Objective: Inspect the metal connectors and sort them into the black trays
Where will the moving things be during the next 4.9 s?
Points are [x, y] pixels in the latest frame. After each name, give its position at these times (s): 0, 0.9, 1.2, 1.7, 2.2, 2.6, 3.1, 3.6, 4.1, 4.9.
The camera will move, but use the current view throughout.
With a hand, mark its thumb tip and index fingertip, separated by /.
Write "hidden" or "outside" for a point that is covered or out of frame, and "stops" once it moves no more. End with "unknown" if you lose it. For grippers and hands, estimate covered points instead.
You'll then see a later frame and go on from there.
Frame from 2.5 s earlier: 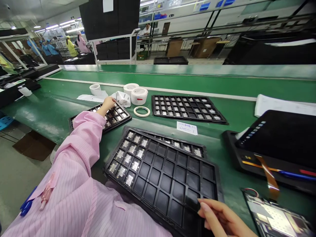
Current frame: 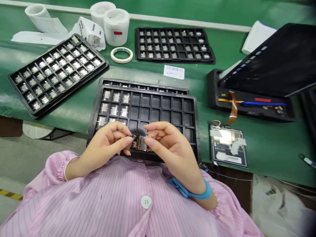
metal connector: [112, 121] [112, 121] [112, 121] [112, 121] [112, 121] [112, 121] [112, 124] [113, 124] [132, 132] [139, 140]
metal connector: [123, 122] [123, 122] [123, 122] [123, 122] [123, 122] [123, 122] [123, 122] [122, 127] [141, 137] [149, 140]
left hand: [134, 138]/[129, 136] [137, 137]/[136, 133] [132, 134]/[137, 133] [131, 134]/[138, 133] [131, 134]/[133, 133] [132, 141]/[132, 140] [111, 124]/[111, 121] [112, 125]/[112, 122] [136, 134]/[131, 130] [140, 139]/[146, 134]
right hand: [145, 137]/[146, 128] [147, 138]/[150, 146] [147, 138]/[151, 147] [146, 138]/[149, 146] [146, 139]/[149, 147] [148, 143]/[151, 152] [131, 133]/[128, 131] [129, 129]/[125, 126] [143, 136]/[144, 123] [147, 140]/[156, 148]

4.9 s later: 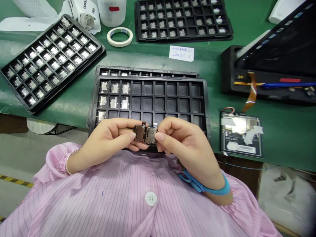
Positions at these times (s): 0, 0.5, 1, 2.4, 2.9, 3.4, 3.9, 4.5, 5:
metal connector: [140, 134] [142, 134] [142, 135] [139, 133] [127, 135] [123, 135] stops
metal connector: [151, 135] [153, 135] [153, 134] [150, 133] [160, 138] [157, 139] hidden hidden hidden
metal connector: [125, 103] [125, 103] [125, 103] [125, 103] [125, 103] [125, 103] [122, 102] [124, 103] [143, 127]
left hand: [142, 132]/[148, 126] [141, 133]/[148, 126] [140, 133]/[147, 126] [140, 129]/[145, 126] [127, 133]/[128, 131] [106, 128]/[104, 124] [100, 134]/[98, 133] [99, 135]/[99, 132] [98, 136]/[97, 136]
right hand: [150, 133]/[160, 141] [154, 133]/[164, 141] [155, 133]/[162, 141] [154, 132]/[162, 141] [163, 137]/[169, 148] [160, 135]/[169, 141] [128, 103]/[124, 101] [131, 106]/[127, 99] [144, 121]/[146, 122]

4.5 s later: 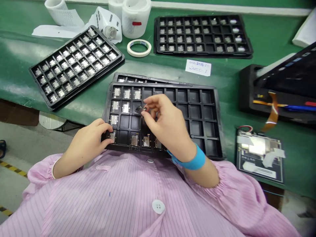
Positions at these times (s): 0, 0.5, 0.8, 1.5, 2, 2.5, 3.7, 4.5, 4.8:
metal connector: [112, 136] [112, 137] [112, 138] [148, 141] [153, 141] [152, 140] [151, 139] [150, 142] [122, 131]
metal connector: [140, 110] [160, 135] [163, 137] [168, 145] [169, 143] [167, 142] [166, 142] [164, 143] [192, 141]
left hand: [111, 138]/[110, 134] [109, 138]/[108, 138] [110, 139]/[109, 138] [156, 141]/[154, 136] [154, 135]/[162, 134] [150, 134]/[161, 133] [150, 134]/[159, 132] [153, 137]/[159, 134] [126, 130]/[124, 129]
right hand: [146, 113]/[144, 106] [160, 129]/[161, 130] [165, 135]/[163, 127] [170, 142]/[173, 136] [171, 140]/[175, 134] [171, 138]/[173, 131] [170, 138]/[170, 130] [171, 143]/[171, 127] [197, 143]/[198, 125]

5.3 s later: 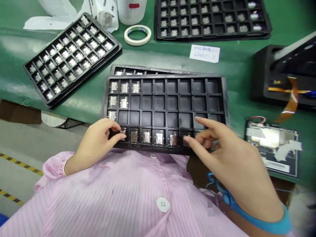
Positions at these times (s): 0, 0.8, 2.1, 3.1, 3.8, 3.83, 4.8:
metal connector: [112, 115] [111, 117] [146, 137] [145, 136] [146, 133] stops
metal connector: [123, 102] [124, 103] [155, 138] [153, 137] [156, 134] stops
left hand: [121, 132]/[119, 131] [111, 118]/[110, 116] [152, 137]/[144, 122] [151, 134]/[148, 124] [144, 128]/[143, 123] stops
right hand: [189, 136]/[193, 120] [129, 104]/[124, 102] [160, 130]/[161, 119] [158, 134]/[161, 142] [162, 132]/[165, 141] stops

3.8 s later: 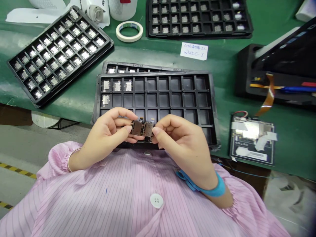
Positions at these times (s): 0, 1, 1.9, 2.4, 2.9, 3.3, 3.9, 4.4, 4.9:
metal connector: [138, 128] [137, 128] [105, 133] [101, 133] [103, 136] stops
metal connector: [148, 130] [148, 129] [199, 136] [193, 136] stops
metal connector: [106, 99] [106, 99] [106, 99] [106, 99] [103, 100] [106, 101] [107, 99] [141, 132] [142, 131]
metal connector: [128, 86] [128, 86] [128, 86] [128, 86] [127, 85] [128, 85] [150, 120] [157, 132] [156, 132]
left hand: [136, 124]/[135, 119] [135, 124]/[135, 120] [110, 130]/[105, 131] [103, 129]/[103, 131] [104, 111]/[102, 109] [106, 103]/[105, 98] [113, 102]/[117, 90] [147, 125]/[147, 111] [142, 123]/[148, 113]
right hand: [154, 128]/[157, 136] [152, 127]/[156, 135] [203, 136]/[210, 144] [193, 125]/[205, 133] [134, 86]/[130, 86] [134, 84]/[128, 83] [153, 107]/[154, 101] [159, 116]/[163, 105] [157, 117]/[162, 104]

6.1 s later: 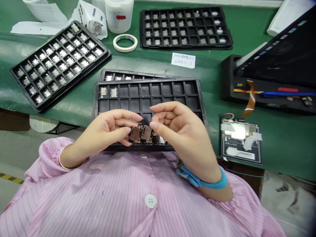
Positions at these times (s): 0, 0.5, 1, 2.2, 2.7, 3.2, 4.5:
metal connector: [135, 134] [115, 111] [135, 121] [134, 121] [134, 121] hidden hidden
metal connector: [147, 133] [186, 116] [171, 121] hidden hidden hidden hidden
metal connector: [103, 92] [103, 92] [103, 92] [103, 91] [110, 102] [133, 124] [139, 127]
metal connector: [114, 92] [114, 92] [114, 92] [114, 93] [122, 103] [144, 127] [149, 131]
left hand: [134, 129]/[141, 119] [117, 109]/[120, 99] [133, 121]/[138, 116] [103, 94]/[103, 92] [113, 96]/[108, 97] [143, 129]/[136, 118] [147, 131]/[143, 121]
right hand: [149, 121]/[152, 111] [186, 108]/[193, 93] [173, 112]/[175, 104] [116, 92]/[113, 90] [125, 98]/[127, 89] [148, 118]/[148, 110] [155, 129]/[155, 112]

